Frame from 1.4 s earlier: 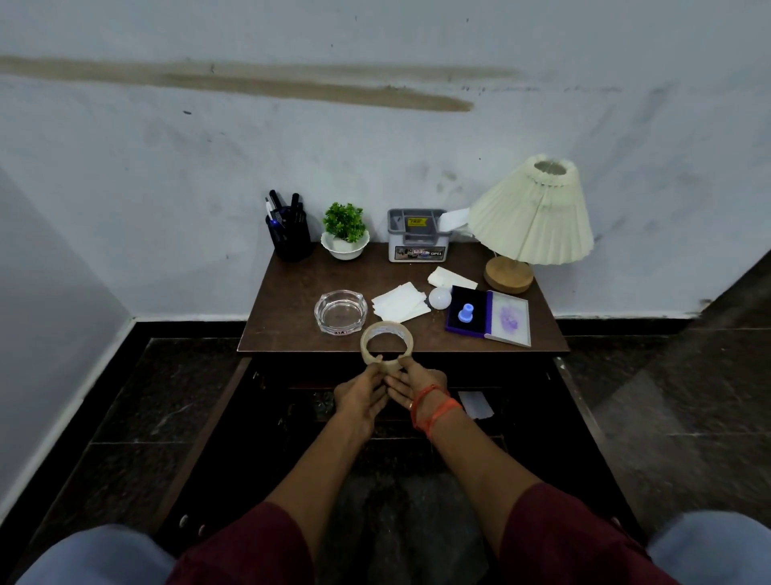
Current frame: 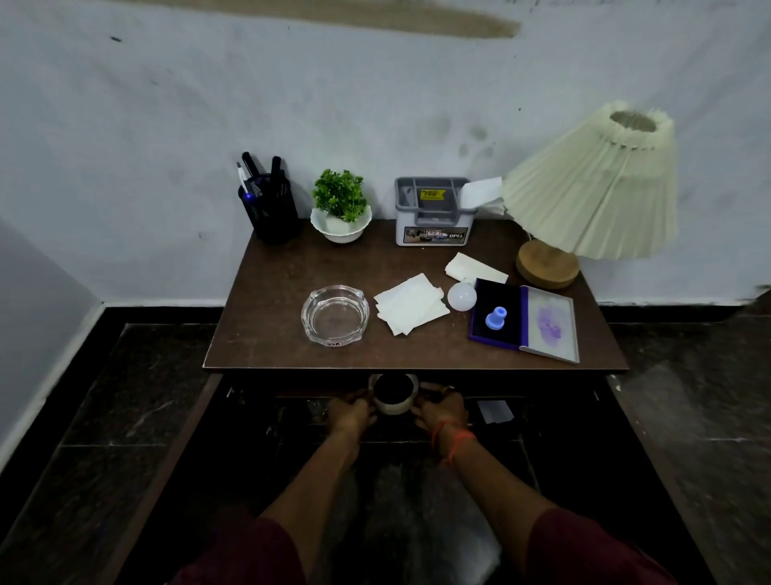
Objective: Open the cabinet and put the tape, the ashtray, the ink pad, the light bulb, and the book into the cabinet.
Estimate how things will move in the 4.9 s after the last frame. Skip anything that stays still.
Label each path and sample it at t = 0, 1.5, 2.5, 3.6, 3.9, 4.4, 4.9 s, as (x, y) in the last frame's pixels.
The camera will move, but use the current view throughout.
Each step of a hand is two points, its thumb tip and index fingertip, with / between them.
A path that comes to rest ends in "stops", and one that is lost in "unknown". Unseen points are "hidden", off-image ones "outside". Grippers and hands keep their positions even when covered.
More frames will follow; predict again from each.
clear glass ashtray: (335, 315) (335, 315) (333, 343) (316, 427) (319, 412) (318, 396) hidden
left hand: (367, 398)/(371, 394) (292, 371)/(300, 363) (306, 350)/(310, 336) (271, 437)/(281, 432) (281, 416)/(289, 414) (293, 390)/(298, 386) (296, 379)/(296, 376)
right hand: (412, 393)/(414, 389) (387, 367)/(380, 351) (370, 341)/(356, 336) (361, 433)/(349, 429) (357, 415)/(347, 412) (360, 394)/(359, 382) (351, 381)/(348, 371)

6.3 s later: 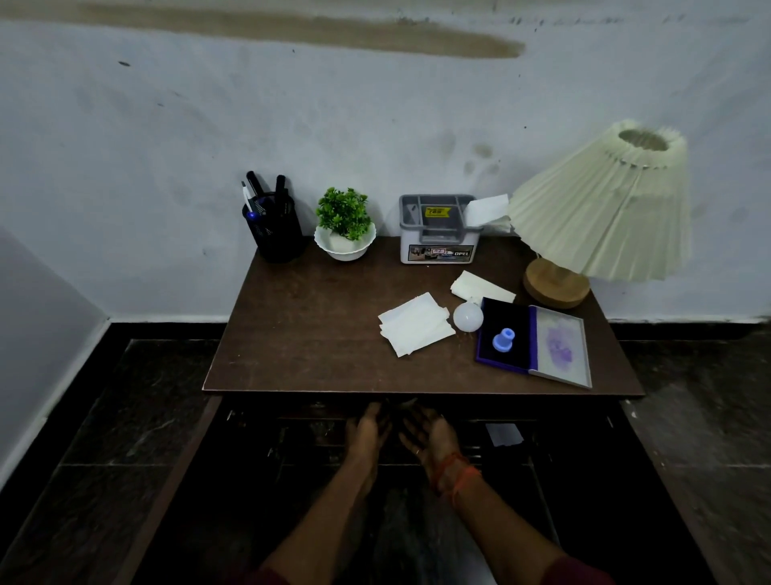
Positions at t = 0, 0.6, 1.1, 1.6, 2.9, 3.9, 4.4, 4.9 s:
small blue stamp: (504, 340) (504, 340) (504, 340) (504, 340) (529, 327) (543, 426) (540, 418) (537, 411)
left hand: (379, 403)/(379, 403) (437, 425)/(442, 421) (494, 398)/(493, 386) (504, 340)/(506, 338) (527, 314)/(539, 323) (543, 449)/(542, 423) (522, 415)/(531, 417) (516, 420)/(530, 420)
right hand: (416, 409)/(408, 405) (460, 429)/(449, 419) (547, 400)/(527, 386) (552, 342)/(534, 331) (566, 322)/(536, 316) (549, 448)/(542, 426) (528, 408)/(525, 399) (532, 406)/(522, 399)

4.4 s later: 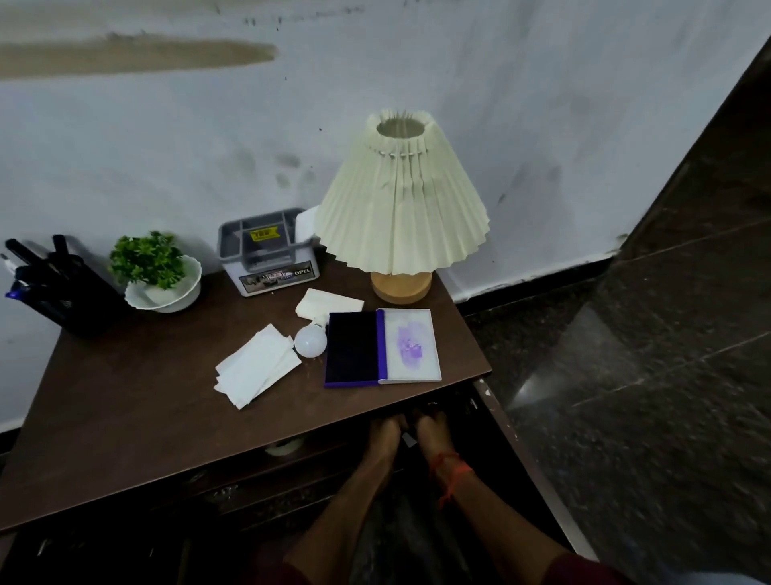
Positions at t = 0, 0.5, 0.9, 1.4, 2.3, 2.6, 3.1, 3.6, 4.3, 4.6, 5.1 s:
small blue stamp: (412, 418) (411, 408) (411, 402) stops
purple ink pad with white lid: (382, 347) (382, 347) (382, 347) (382, 347) (382, 351) (386, 353) (378, 360) (366, 362) (375, 364) (372, 373) (361, 399)
left hand: (402, 419)/(408, 421) (397, 427)/(405, 426) (403, 465)/(410, 430) (353, 468)/(356, 413) (340, 417)/(340, 360) (350, 422)/(352, 365) (357, 441)/(370, 397) (350, 441)/(358, 395) (344, 447)/(343, 388) (338, 469)/(340, 400) (325, 510)/(320, 441)
right hand: (406, 411)/(403, 402) (408, 408)/(405, 401) (425, 439)/(418, 413) (446, 424)/(437, 401) (455, 378)/(448, 365) (459, 379)/(449, 365) (440, 368)/(425, 345) (419, 383)/(410, 365) (410, 392)/(406, 381) (396, 397)/(400, 381) (399, 436)/(397, 422)

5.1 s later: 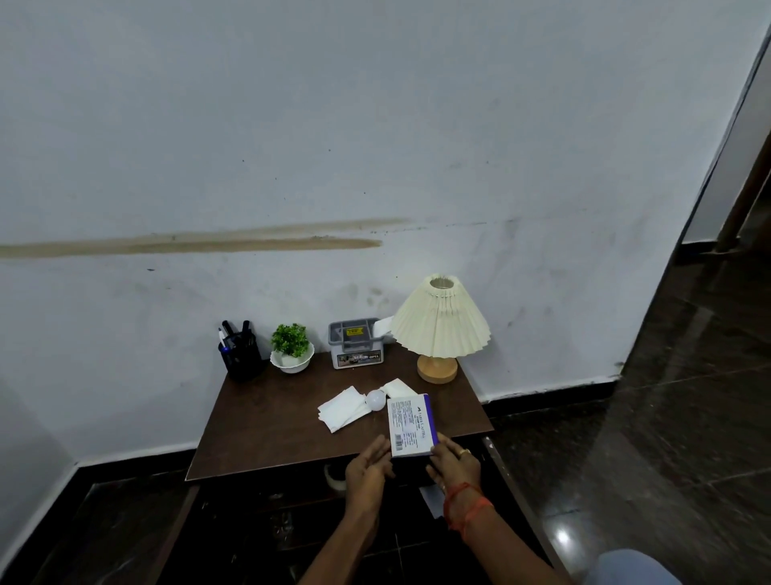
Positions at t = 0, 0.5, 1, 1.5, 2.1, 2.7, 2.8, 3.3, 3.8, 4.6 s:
purple ink pad with white lid: (411, 425) (411, 479) (409, 495) (404, 480) (403, 470) (395, 461) stops
left hand: (389, 478)/(387, 444) (391, 543)/(386, 503) (386, 554)/(385, 520) (386, 524)/(387, 499) (388, 487)/(388, 475) (388, 502)/(388, 472) (388, 499)/(387, 470) (372, 473)/(375, 444) (376, 412)/(374, 401) (369, 394)/(377, 391)
right hand: (431, 449)/(431, 439) (432, 511)/(430, 493) (428, 527)/(428, 510) (422, 505)/(423, 496) (419, 484)/(423, 479) (410, 485)/(410, 471) (404, 482)/(405, 469) (397, 442)/(394, 433) (389, 406)/(387, 407) (391, 387)/(383, 391)

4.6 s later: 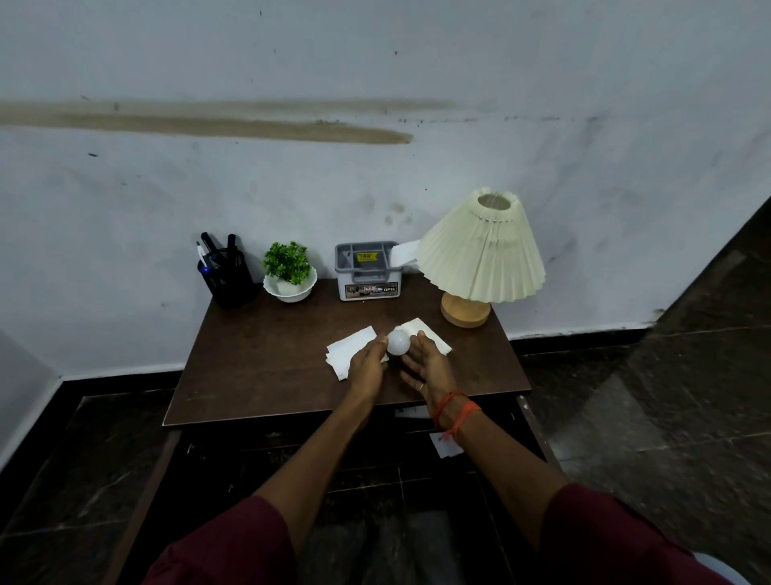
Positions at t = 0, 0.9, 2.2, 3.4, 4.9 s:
white light bulb: (398, 341) (404, 391) (389, 440) hidden (381, 414)
dark wooden cabinet door: (537, 456) (537, 456) (537, 456) (537, 456) (560, 520)
left hand: (386, 340)/(396, 335) (386, 402)/(399, 394) (369, 455)/(381, 444) (369, 420)/(372, 414) (346, 502)/(347, 478)
right hand: (416, 334)/(403, 335) (428, 389)/(414, 389) (405, 441)/(396, 434) (396, 416)/(389, 411) (572, 473)/(570, 453)

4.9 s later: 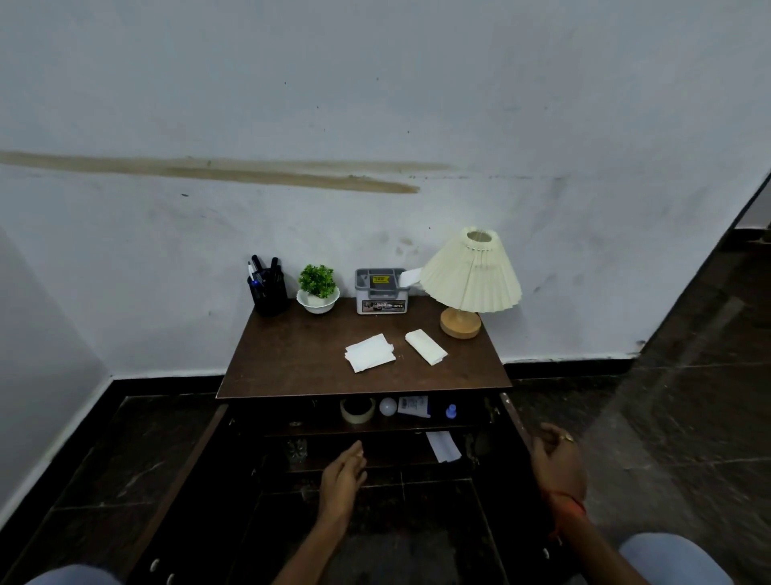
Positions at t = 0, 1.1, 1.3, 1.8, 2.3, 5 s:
dark wooden cabinet door: (530, 489) (481, 493) (461, 482) (443, 450) (439, 430) (437, 429)
dark wooden cabinet door: (199, 495) (199, 495) (199, 495) (199, 495) (199, 521) hidden
left hand: (357, 460)/(357, 446) (347, 470)/(348, 453) (312, 466)/(311, 450) (202, 470)/(202, 454) (142, 498)/(160, 515) unknown
right hand: (536, 443)/(536, 429) (470, 502)/(482, 503) (432, 492)/(454, 493) (370, 442)/(410, 453) (373, 444)/(380, 427) unknown

